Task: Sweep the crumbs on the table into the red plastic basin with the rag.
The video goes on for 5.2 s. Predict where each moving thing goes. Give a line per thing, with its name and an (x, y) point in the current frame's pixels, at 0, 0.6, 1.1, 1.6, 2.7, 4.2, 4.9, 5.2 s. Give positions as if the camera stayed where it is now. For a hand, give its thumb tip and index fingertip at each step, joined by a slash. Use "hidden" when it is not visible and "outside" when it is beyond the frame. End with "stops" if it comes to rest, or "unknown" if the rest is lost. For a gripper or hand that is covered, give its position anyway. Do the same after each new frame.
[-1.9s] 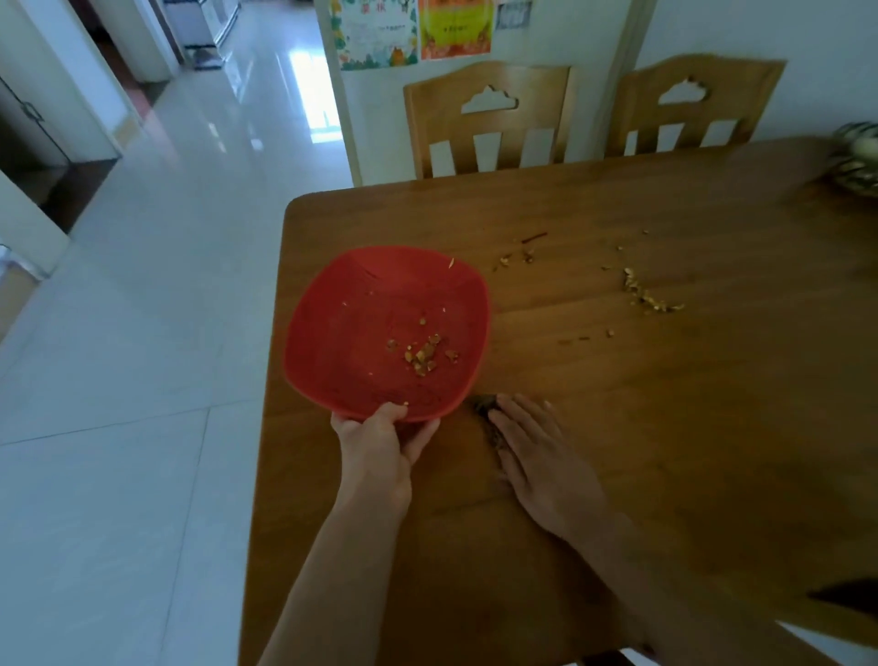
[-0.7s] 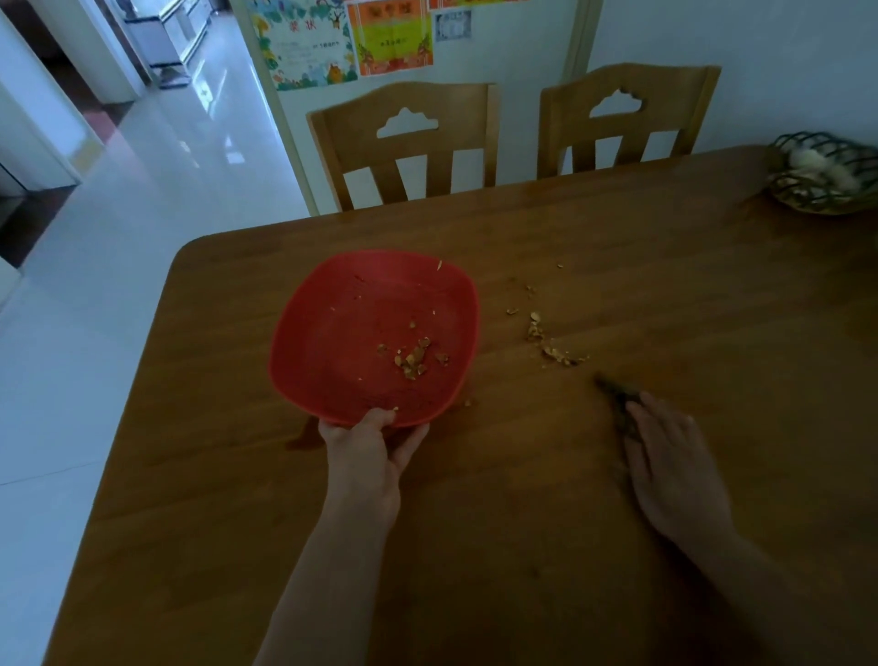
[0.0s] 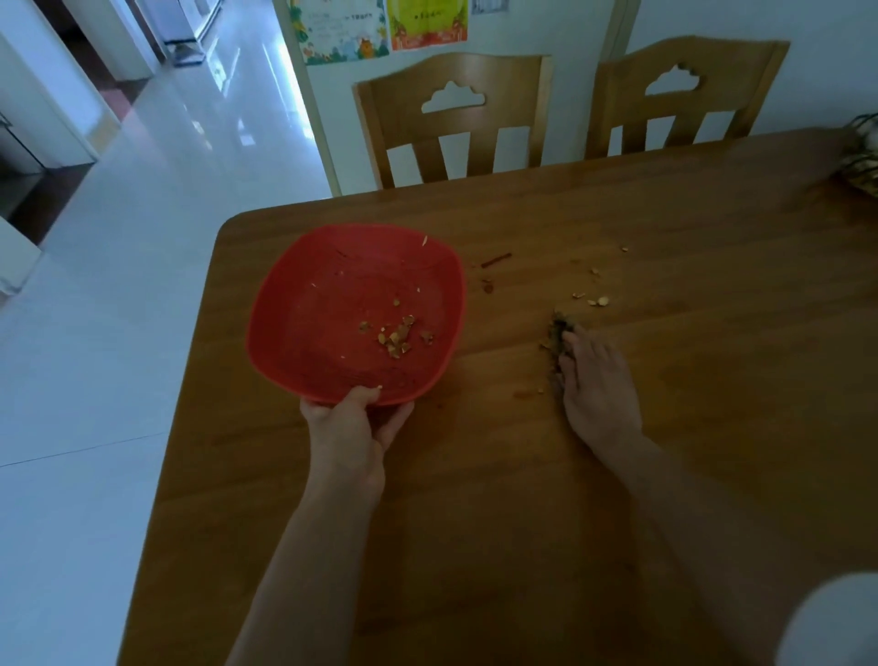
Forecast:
red plastic basin: (357, 314) (126, 358) (63, 411) (82, 461) (77, 469) (164, 345) (315, 305) (361, 286)
olive-green rag: (561, 343) (401, 360) (315, 378) (257, 387) (60, 436) (384, 357) (502, 342) (468, 392)
left hand: (379, 390)/(331, 361) (158, 444)/(122, 411) (95, 488)/(67, 459) (114, 538)/(73, 523) (93, 551)/(63, 522) (180, 431)/(141, 399) (329, 382)/(282, 354) (378, 360)/(326, 336)
right hand: (567, 356)/(568, 333) (403, 377)/(414, 353) (311, 392)/(327, 365) (252, 408)/(270, 380) (56, 440)/(57, 424) (386, 373)/(392, 350) (506, 359)/(506, 341) (480, 415)/(466, 392)

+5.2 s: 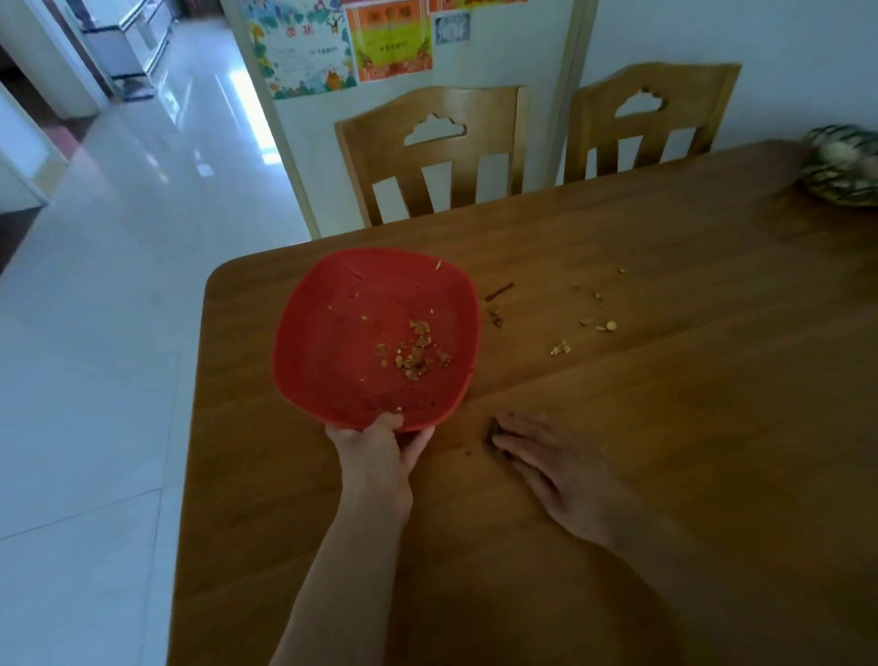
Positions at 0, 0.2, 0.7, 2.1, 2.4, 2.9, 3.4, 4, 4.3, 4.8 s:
red plastic basin: (377, 339) (398, 329) (386, 312) (81, 437) (82, 468) (130, 486) (109, 508) (117, 532) (110, 562) (54, 620)
olive-green rag: (497, 437) (597, 382) (601, 307) (299, 371) (279, 377) (184, 417) (95, 490) (154, 506) (158, 561) outside
left hand: (405, 416)/(343, 393) (428, 402)/(367, 380) (412, 385)/(359, 356) (125, 509)/(88, 486) (126, 537)/(88, 520) (158, 562)/(118, 546) (131, 589)/(91, 565) (134, 622)/(102, 591) (121, 659)/(87, 624) outside
right hand: (514, 461)/(493, 436) (613, 403)/(598, 379) (612, 309)/(610, 298) (303, 371)/(310, 355) (286, 378)/(292, 360) (191, 417)/(191, 398) (88, 468)/(77, 455) (144, 513)/(159, 504) (126, 581)/(127, 579) outside

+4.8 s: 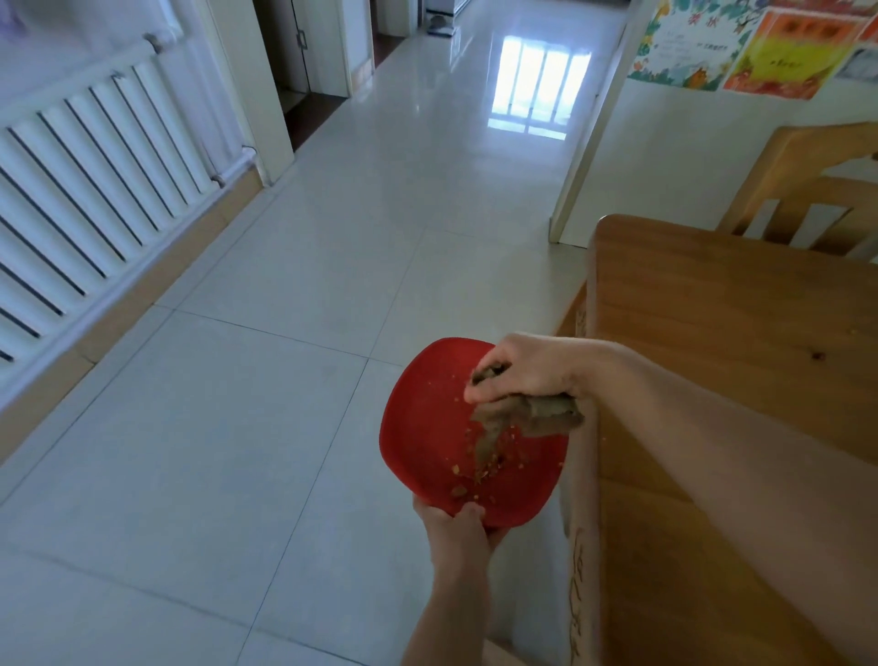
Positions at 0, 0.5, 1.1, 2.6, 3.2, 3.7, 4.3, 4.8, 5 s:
red plastic basin: (473, 431) (488, 398) (518, 363) (837, 324) outside (855, 291) (814, 278) (767, 266) (749, 264)
olive-green rag: (521, 411) (573, 371) (628, 348) outside outside outside outside (849, 332) (869, 336)
left hand: (478, 523)/(439, 471) (495, 489)/(453, 443) (526, 446)/(485, 398) (842, 403)/(770, 353) outside/(863, 351) (853, 365)/(800, 317) (813, 349)/(762, 303) (774, 322)/(717, 294) (756, 321)/(705, 293)
right hand: (470, 398)/(477, 408) (570, 314)/(560, 329) (642, 379)/(627, 353) outside outside outside outside (869, 315)/(850, 297) outside/(850, 311)

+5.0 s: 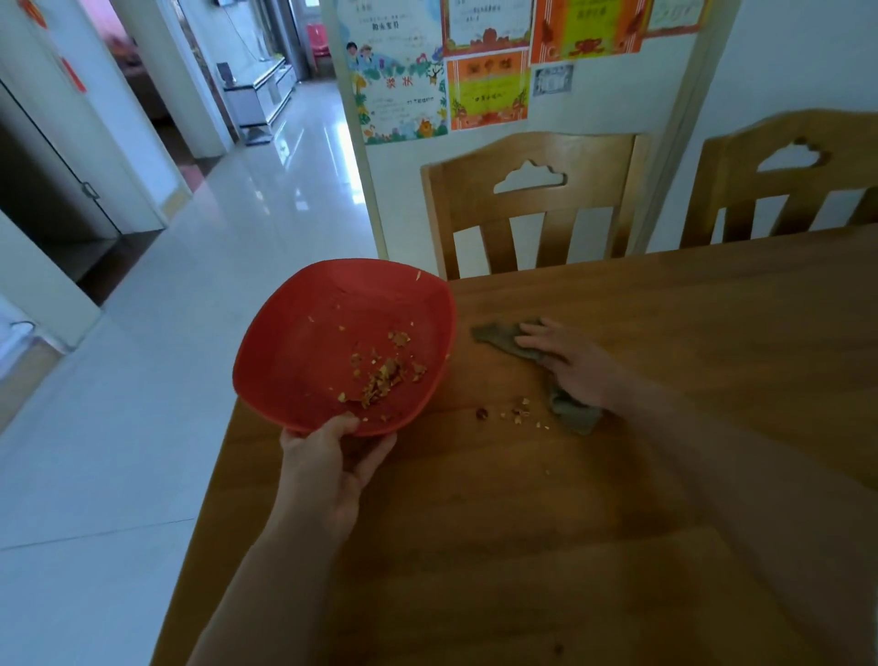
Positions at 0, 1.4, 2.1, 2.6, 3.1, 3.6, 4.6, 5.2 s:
red plastic basin: (344, 346) (299, 376) (144, 401) (186, 381) (140, 391) (104, 449) (139, 476) (110, 502)
olive-green rag: (538, 361) (771, 398) (422, 376) (427, 396) (427, 348) (382, 354) (149, 456) (166, 444)
left hand: (361, 417)/(324, 391) (306, 452)/(279, 416) (159, 483)/(146, 446) (198, 460)/(183, 423) (154, 461)/(142, 430) (129, 512)/(115, 481) (162, 548)/(123, 518) (121, 588)/(85, 549)
right hand: (541, 352)/(514, 339) (785, 429)/(753, 386) (418, 389)/(424, 350) (435, 367)/(438, 334) (428, 328)/(423, 301) (396, 336)/(353, 340) (161, 453)/(151, 414) (179, 423)/(152, 397)

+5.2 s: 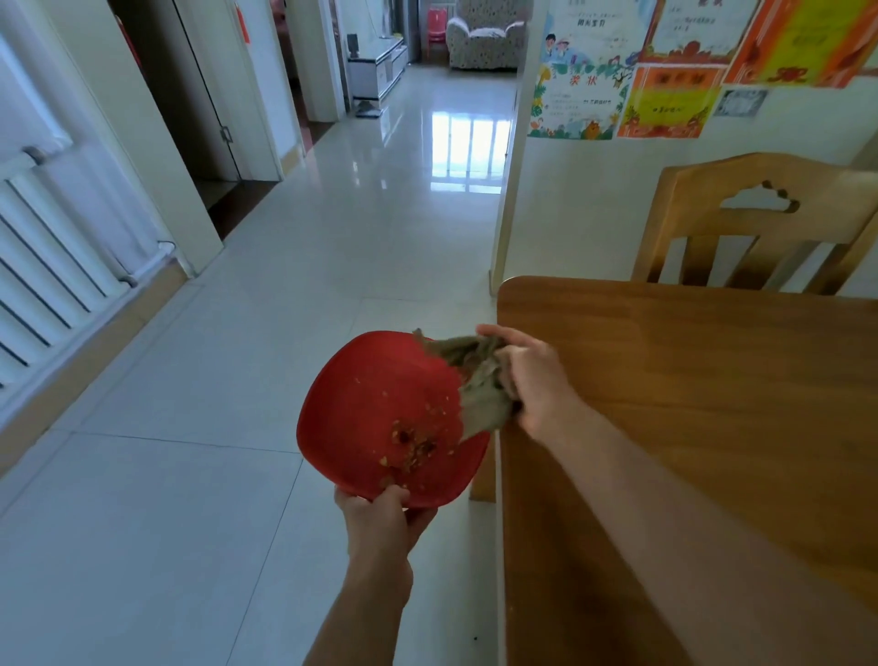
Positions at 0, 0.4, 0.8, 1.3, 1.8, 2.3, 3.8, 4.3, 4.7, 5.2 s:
red plastic basin: (394, 419) (393, 431) (409, 462) (400, 544) outside outside outside outside (536, 619) (696, 530)
olive-green rag: (480, 379) (502, 335) (485, 406) (482, 551) outside outside hidden outside (742, 640) outside
left hand: (411, 497)/(366, 454) (406, 509)/(366, 469) (418, 546)/(384, 504) (407, 662)/(366, 593) outside outside unknown
right hand: (498, 363)/(472, 333) (500, 303)/(487, 282) (481, 380)/(478, 384) (475, 514)/(472, 516) outside outside unknown

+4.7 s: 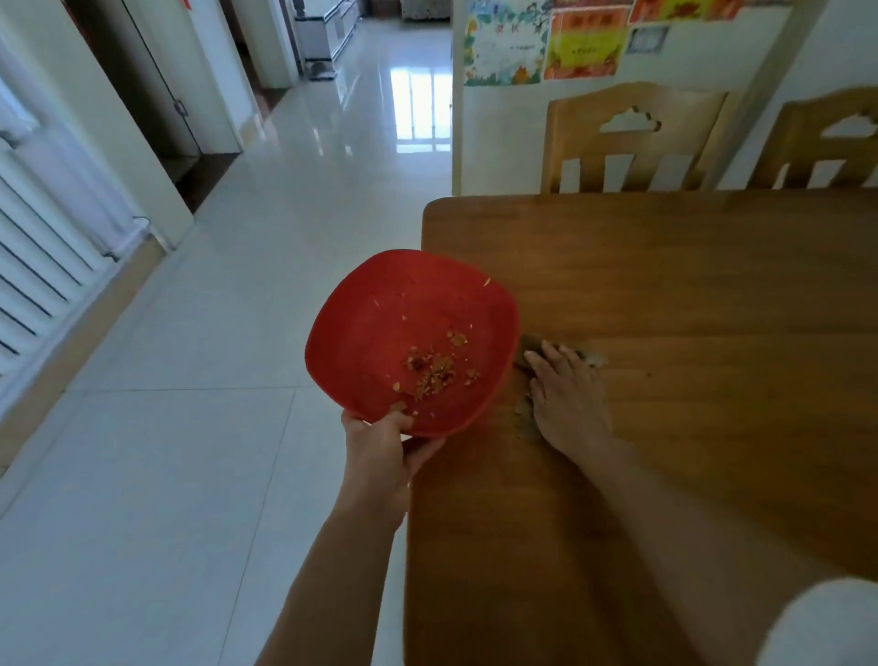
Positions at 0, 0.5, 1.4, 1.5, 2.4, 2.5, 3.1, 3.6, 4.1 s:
red plastic basin: (412, 343) (511, 307) (632, 258) (635, 255) (664, 254) (663, 260) (619, 310) (663, 378) (806, 383)
olive-green rag: (546, 371) (715, 367) outside (857, 301) (841, 343) (830, 355) (731, 458) outside outside
left hand: (415, 423)/(382, 381) (510, 369)/(471, 337) (637, 307)/(598, 290) (641, 303)/(602, 287) (673, 312)/(633, 303) (674, 320)/(630, 310) (643, 390)/(587, 369) (696, 470)/(622, 433) (837, 478)/(745, 427)
right hand: (534, 375)/(529, 351) (708, 368)/(715, 347) outside (857, 299)/(863, 289) (848, 350)/(837, 336) (829, 369)/(817, 351) (746, 487)/(703, 441) (869, 528)/(865, 480) outside

